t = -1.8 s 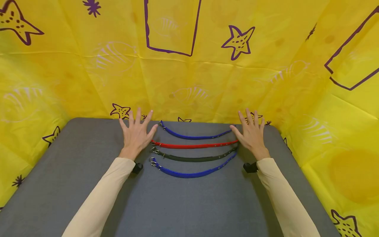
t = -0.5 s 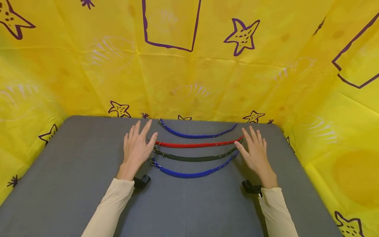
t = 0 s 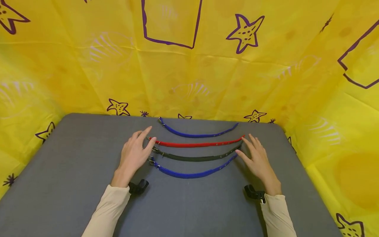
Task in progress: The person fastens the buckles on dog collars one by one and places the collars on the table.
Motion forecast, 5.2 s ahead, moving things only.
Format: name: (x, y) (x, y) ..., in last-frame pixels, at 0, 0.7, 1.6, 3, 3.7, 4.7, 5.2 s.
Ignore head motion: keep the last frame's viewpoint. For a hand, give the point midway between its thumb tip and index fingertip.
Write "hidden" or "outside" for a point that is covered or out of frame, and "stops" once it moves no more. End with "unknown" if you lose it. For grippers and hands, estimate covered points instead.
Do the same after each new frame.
blue dog collar with metal buckle: (193, 176) (193, 176) (195, 181) (197, 185) (198, 190) (199, 194) (199, 195)
left hand: (150, 132) (149, 146) (152, 162) (152, 160) (160, 154) (169, 150) (173, 151)
right hand: (238, 146) (233, 154) (238, 158) (237, 152) (230, 151) (222, 155) (218, 157)

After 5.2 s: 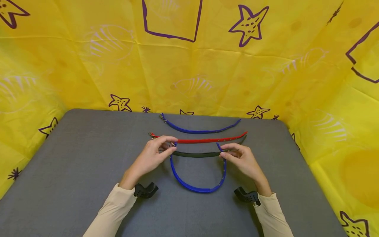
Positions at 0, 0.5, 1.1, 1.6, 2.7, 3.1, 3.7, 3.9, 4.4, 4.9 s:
blue dog collar with metal buckle: (200, 191) (200, 192) (200, 194) (201, 200) (201, 204) (203, 207) (202, 208) (201, 206) (197, 194) (198, 193)
left hand: (174, 146) (179, 149) (185, 155) (191, 160) (191, 165) (193, 166) (195, 169) (192, 166) (186, 159) (190, 162)
right hand: (220, 153) (214, 156) (205, 161) (200, 164) (199, 167) (199, 169) (197, 171) (198, 170) (203, 166) (200, 165)

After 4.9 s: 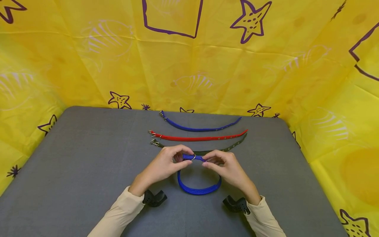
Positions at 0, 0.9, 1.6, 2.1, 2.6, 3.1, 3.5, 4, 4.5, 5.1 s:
blue dog collar with metal buckle: (198, 192) (199, 195) (202, 199) (203, 200) (202, 199) (202, 198) (202, 199) (203, 199) (203, 200) (200, 196)

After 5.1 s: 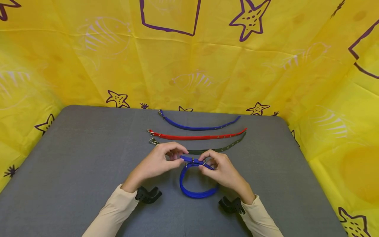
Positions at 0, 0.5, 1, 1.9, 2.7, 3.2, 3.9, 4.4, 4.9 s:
blue dog collar with metal buckle: (198, 196) (197, 187) (197, 186) (196, 187) (196, 187) (196, 185) (193, 181) stops
left hand: (183, 159) (174, 156) (188, 163) (185, 166) (183, 172) (182, 175) (182, 171) (182, 172) (181, 166)

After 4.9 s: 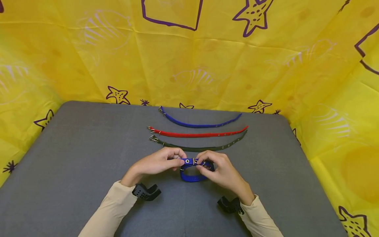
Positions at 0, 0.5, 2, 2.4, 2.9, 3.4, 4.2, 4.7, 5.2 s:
left hand: (182, 164) (184, 164) (181, 160) (183, 158) (182, 160) (183, 163) (193, 162) (193, 160) (193, 157)
right hand: (195, 167) (196, 167) (195, 162) (195, 161) (195, 162) (197, 159) (196, 159) (197, 156) (202, 159)

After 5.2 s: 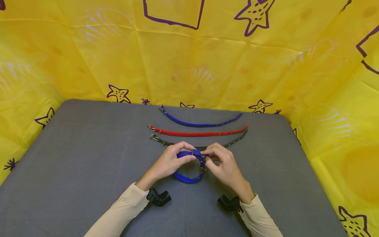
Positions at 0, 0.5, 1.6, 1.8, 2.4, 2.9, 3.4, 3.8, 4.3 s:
blue dog collar with metal buckle: (188, 180) (188, 180) (185, 180) (186, 179) (194, 184) (195, 184) (202, 186) (221, 180) (239, 176)
left hand: (193, 156) (195, 157) (192, 155) (191, 153) (192, 156) (191, 156) (190, 157) (181, 149) (166, 141)
right hand: (202, 158) (205, 160) (195, 159) (195, 159) (198, 157) (199, 156) (204, 156) (223, 151) (243, 150)

